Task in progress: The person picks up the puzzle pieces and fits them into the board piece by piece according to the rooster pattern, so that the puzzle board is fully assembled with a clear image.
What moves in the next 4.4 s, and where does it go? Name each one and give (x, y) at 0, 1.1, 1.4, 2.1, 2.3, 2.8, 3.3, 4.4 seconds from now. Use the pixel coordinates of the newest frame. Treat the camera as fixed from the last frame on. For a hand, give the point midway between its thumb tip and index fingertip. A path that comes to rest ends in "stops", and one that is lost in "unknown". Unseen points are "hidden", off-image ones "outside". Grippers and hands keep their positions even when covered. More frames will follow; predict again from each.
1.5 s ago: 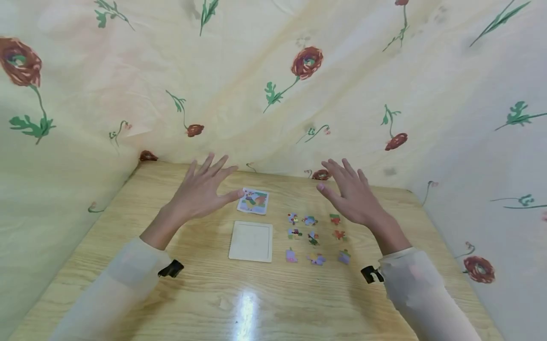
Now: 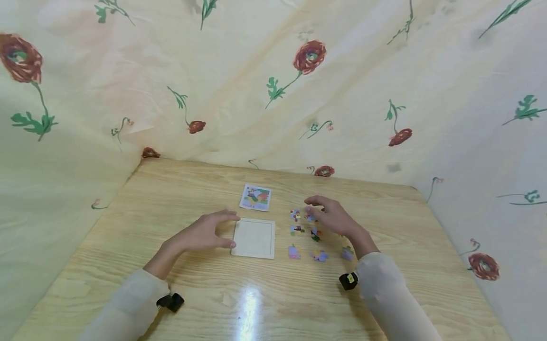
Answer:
puzzle piece with rooster head: (296, 215) (296, 215) (295, 214) (294, 214) (294, 211) (281, 210) (265, 216) (246, 224)
right hand: (314, 204) (307, 214) (307, 215) (306, 215) (306, 213) (295, 212) (277, 217) (258, 225)

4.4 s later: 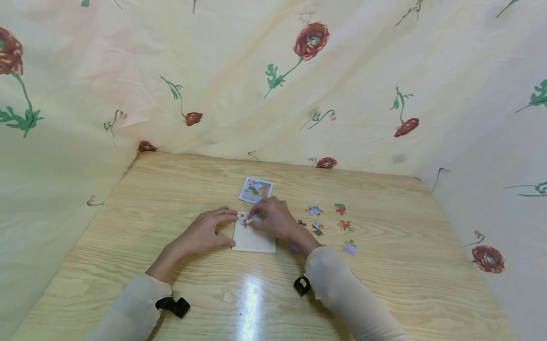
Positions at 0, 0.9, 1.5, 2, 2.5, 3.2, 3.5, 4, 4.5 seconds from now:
right hand: (258, 220) (256, 221) (256, 222) (259, 218) (294, 206) (330, 206) (328, 208) (327, 211) (324, 214)

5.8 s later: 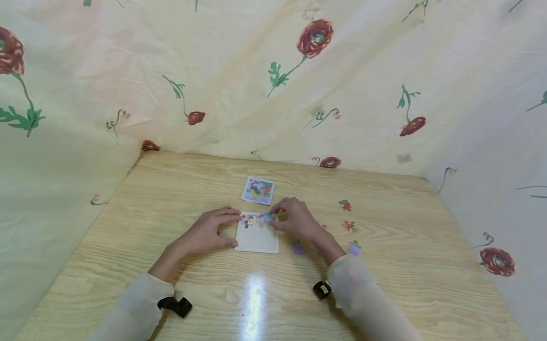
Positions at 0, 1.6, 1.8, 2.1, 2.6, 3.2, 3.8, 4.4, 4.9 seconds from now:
light blue puzzle piece: (267, 218) (259, 221) stops
right hand: (278, 220) (269, 223) (267, 222) (264, 220) (265, 218) (264, 220) (262, 222) (307, 203) (351, 200)

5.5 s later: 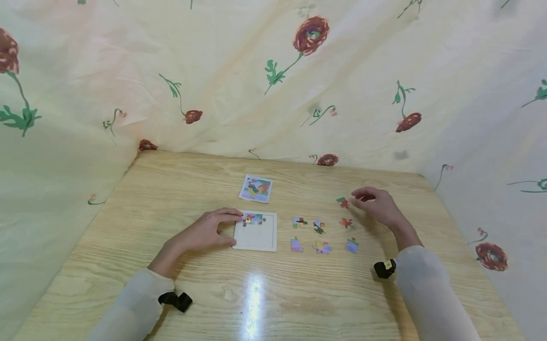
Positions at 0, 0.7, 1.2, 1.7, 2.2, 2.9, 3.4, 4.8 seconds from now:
green and red puzzle piece: (343, 203) (343, 202) (342, 202) (344, 201) (345, 200) (321, 197) (294, 206) (266, 221)
right hand: (361, 198) (354, 201) (352, 202) (354, 201) (356, 200) (331, 198) (305, 207) (277, 221)

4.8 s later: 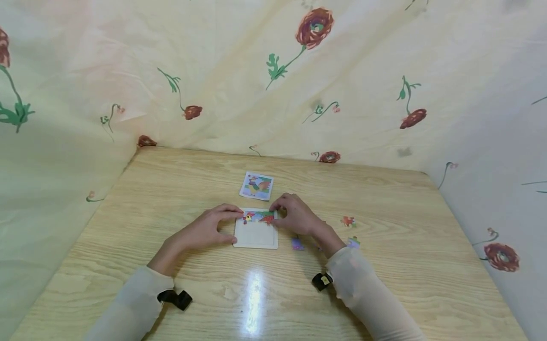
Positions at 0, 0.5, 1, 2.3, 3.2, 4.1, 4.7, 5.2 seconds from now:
puzzle piece with rooster chest: hidden hidden hidden hidden (302, 215) (302, 217) (290, 215) (271, 217)
right hand: (279, 217) (279, 218) (280, 216) (285, 210) (318, 213) (314, 220) (303, 218) (281, 220)

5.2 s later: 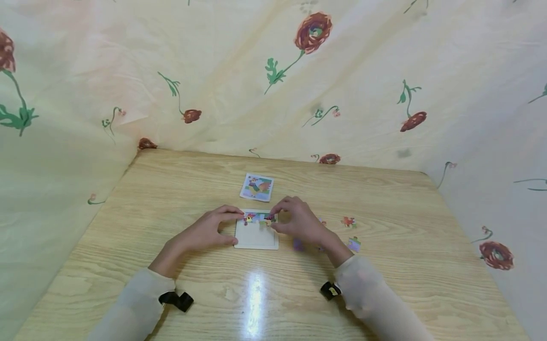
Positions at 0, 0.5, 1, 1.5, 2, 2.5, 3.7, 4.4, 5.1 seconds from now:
puzzle piece with rooster chest: (269, 221) (251, 225) (246, 228) (245, 228) (245, 228) (245, 228) (245, 228) (245, 229) (241, 233)
right hand: (279, 224) (263, 226) (259, 228) (258, 229) (258, 229) (258, 229) (255, 229) (255, 228) (253, 232)

